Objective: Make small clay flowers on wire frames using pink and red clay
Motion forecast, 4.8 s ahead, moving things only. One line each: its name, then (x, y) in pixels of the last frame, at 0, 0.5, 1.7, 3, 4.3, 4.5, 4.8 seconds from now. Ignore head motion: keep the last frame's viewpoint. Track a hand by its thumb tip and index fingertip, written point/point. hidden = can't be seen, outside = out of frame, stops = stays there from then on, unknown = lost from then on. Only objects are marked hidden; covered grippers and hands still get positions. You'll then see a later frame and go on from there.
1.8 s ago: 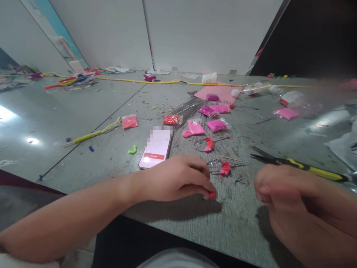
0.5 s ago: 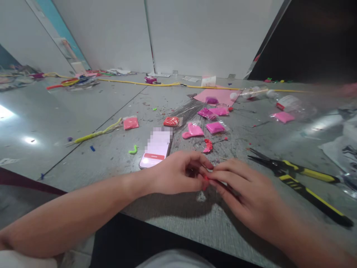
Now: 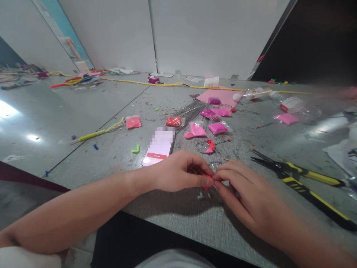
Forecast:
red clay lump: (213, 180) (195, 161) hidden hidden hidden hidden hidden
tiny red clay petal: hidden hidden hidden (218, 179) (216, 184) (215, 187) (218, 185)
left hand: (217, 185)/(216, 184) (195, 163)/(204, 161) (220, 186)/(216, 190) (215, 184)/(213, 189) (216, 189)/(211, 191) (211, 189)/(204, 194) (215, 187)/(211, 194)
right hand: (219, 183)/(214, 186) (227, 173)/(225, 174) (223, 184)/(209, 182) (224, 180)/(219, 182) (220, 183)/(217, 172) (216, 184)/(219, 167) (215, 186)/(212, 169)

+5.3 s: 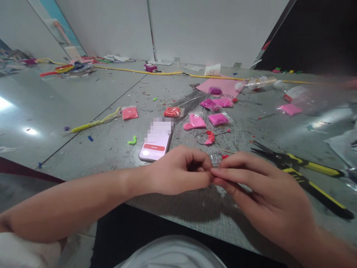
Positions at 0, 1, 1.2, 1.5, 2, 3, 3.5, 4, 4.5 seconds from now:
small red clay flower: hidden hidden hidden hidden hidden (204, 179) (221, 174) (230, 193) (226, 190)
tiny red clay petal: (213, 177) (216, 176) (216, 176) (212, 180) (218, 172) (242, 168) (243, 190) (237, 196) hidden
left hand: (217, 183)/(207, 183) (228, 180)/(213, 182) (225, 180)/(212, 183) (209, 183)/(209, 187) (215, 174)/(214, 180) (206, 181)/(207, 182) (223, 189)/(218, 178) (229, 225)/(221, 197) (226, 203)/(218, 194)
right hand: (221, 178)/(211, 177) (222, 181)/(216, 177) (224, 179)/(214, 177) (224, 182)/(212, 183) (218, 174)/(219, 176) (235, 165)/(240, 170) (240, 182)/(239, 186) (239, 189)/(239, 198) (233, 189)/(238, 204)

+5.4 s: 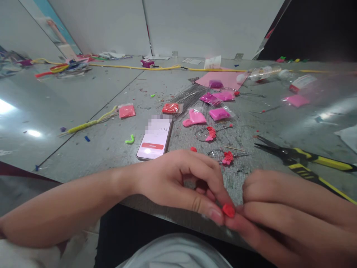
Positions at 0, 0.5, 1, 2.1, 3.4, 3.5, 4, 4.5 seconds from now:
small red clay flower: (229, 211) (216, 203) (196, 180) stops
tiny red clay petal: hidden hidden hidden hidden (214, 171) (214, 172) (212, 179) (225, 185)
left hand: (219, 240)/(230, 225) (214, 210)/(218, 211) (191, 154)/(198, 151) (219, 174)/(218, 171) (219, 169)/(214, 176) (217, 171)/(211, 177) (215, 182)/(208, 184) (200, 167)/(212, 170)
right hand: (237, 209)/(243, 223) (252, 242)/(248, 224) (257, 187)/(256, 202) (219, 174)/(215, 176) (223, 172)/(207, 164) (222, 174)/(206, 164) (222, 180)/(209, 179) (225, 166)/(232, 168)

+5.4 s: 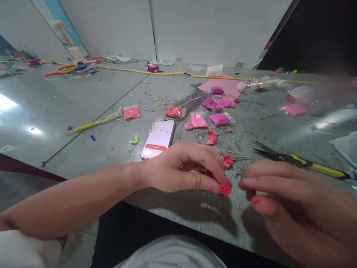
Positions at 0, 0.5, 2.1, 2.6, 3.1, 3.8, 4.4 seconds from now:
small red clay flower: (225, 190) (229, 197) (230, 216) (229, 213) (208, 190) (198, 187) (198, 187)
red clay lump: hidden hidden (196, 150) (196, 150) (196, 150) (198, 155) (218, 165)
tiny red clay petal: (255, 199) (238, 204) hidden hidden hidden hidden hidden
left hand: (222, 196)/(224, 195) (221, 207)/(224, 203) (223, 222)/(225, 225) (222, 235)/(233, 227) (207, 188)/(209, 191) (195, 153)/(199, 155) (222, 168)/(219, 168)
right hand: (252, 195)/(244, 190) (242, 194)/(231, 195) unknown

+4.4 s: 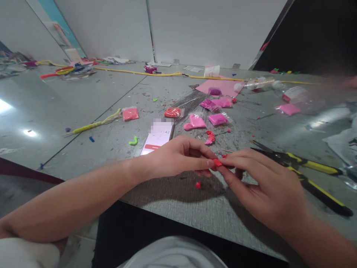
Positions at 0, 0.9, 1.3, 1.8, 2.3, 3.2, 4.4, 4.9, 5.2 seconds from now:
red clay lump: (217, 162) (198, 158) hidden hidden hidden (196, 155) hidden hidden hidden
tiny red clay petal: hidden hidden (220, 167) (213, 167) (218, 171) (221, 161) (218, 171) (214, 171) (213, 171)
left hand: (220, 166)/(218, 166) (201, 162)/(205, 162) (202, 155)/(204, 153) (220, 169)/(212, 172) (228, 176)/(218, 180) (171, 128)/(167, 132) (222, 172)/(212, 176) (219, 174)/(213, 178) (218, 174)/(212, 178)
right hand: (222, 168)/(220, 165) (222, 166)/(220, 170) (221, 169)/(221, 172) (221, 171)/(212, 166) (232, 176)/(216, 172) (227, 163)/(224, 161) (226, 171)/(217, 171) (222, 174)/(212, 171) (220, 173)/(212, 172)

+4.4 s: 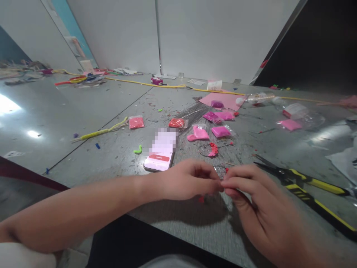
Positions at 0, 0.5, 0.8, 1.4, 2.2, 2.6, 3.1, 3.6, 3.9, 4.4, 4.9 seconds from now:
tiny red clay petal: (223, 186) (219, 186) (218, 186) (225, 192) (218, 185) (219, 186) (219, 185) (218, 187) (222, 190) (242, 189) (240, 191)
left hand: (227, 188)/(217, 191) (224, 190)/(218, 194) (222, 189)/(216, 193) (225, 192)/(218, 197) (223, 187)/(210, 192) (224, 188)/(210, 193) (223, 191)/(215, 196) (221, 192)/(216, 196) (217, 195)/(213, 200) (198, 187)/(211, 191) (202, 198)/(204, 203)
right hand: (231, 187)/(222, 187) (227, 190)/(217, 187) (225, 188)/(217, 188) (224, 191)/(225, 189) (236, 190)/(233, 196) (235, 190)/(237, 196) (227, 190)/(216, 184) (228, 191)/(214, 187) (220, 194)/(221, 192) (231, 188)/(238, 189) (232, 188)/(240, 193)

